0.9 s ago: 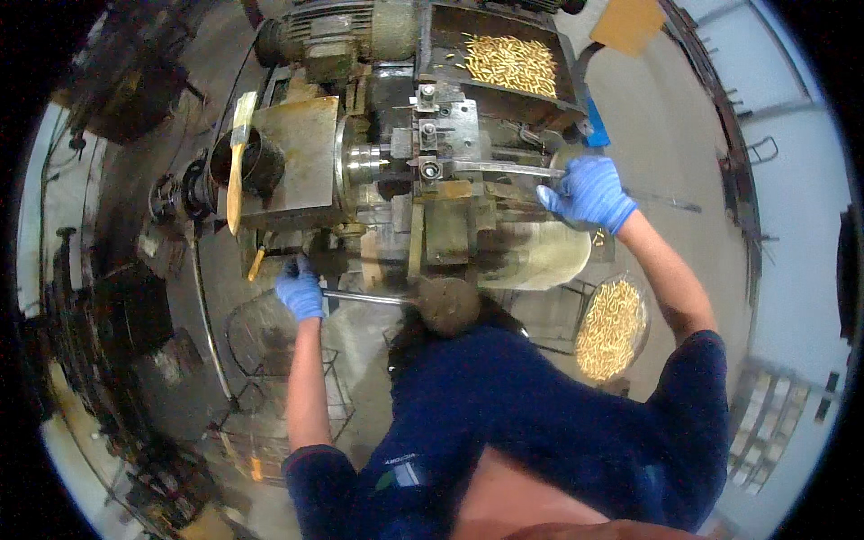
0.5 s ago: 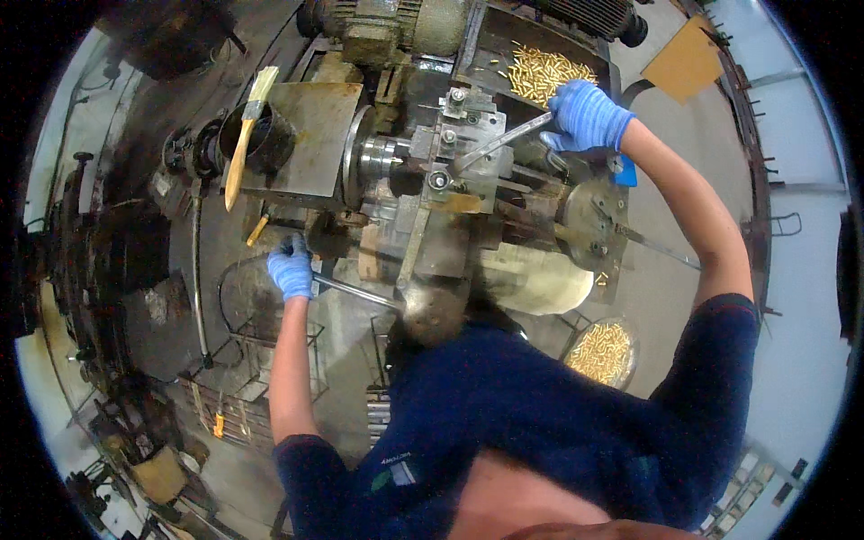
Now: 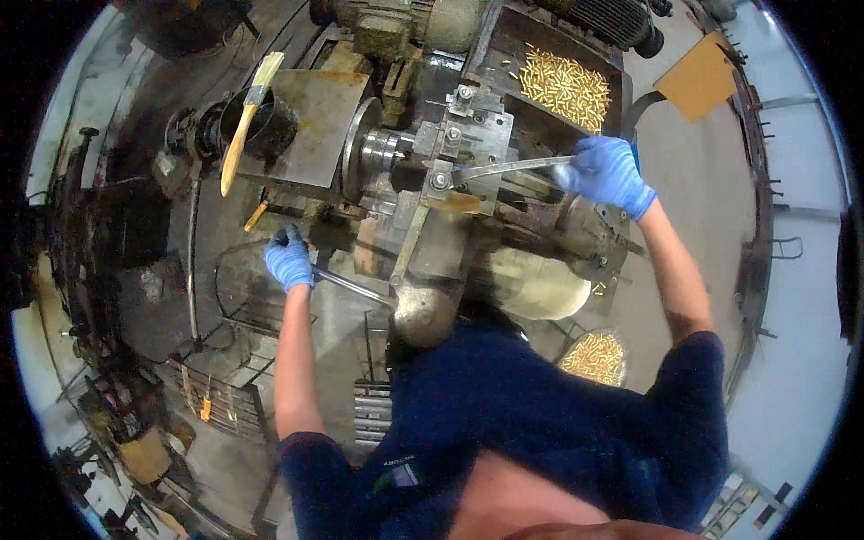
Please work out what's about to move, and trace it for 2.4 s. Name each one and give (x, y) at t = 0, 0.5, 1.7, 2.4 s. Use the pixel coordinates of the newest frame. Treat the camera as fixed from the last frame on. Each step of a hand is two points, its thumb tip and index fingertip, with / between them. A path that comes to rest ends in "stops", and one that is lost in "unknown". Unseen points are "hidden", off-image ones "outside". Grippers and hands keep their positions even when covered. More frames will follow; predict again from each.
flat steel tool-slide lever: (513, 166) (507, 160) (493, 175) (436, 199)
chrome rod lever with round hub: (352, 286) (352, 275) (345, 275) (323, 298)
right hand: (560, 172)/(582, 169) (545, 182)/(576, 192) (546, 215)/(572, 231) (620, 185)/(624, 201)

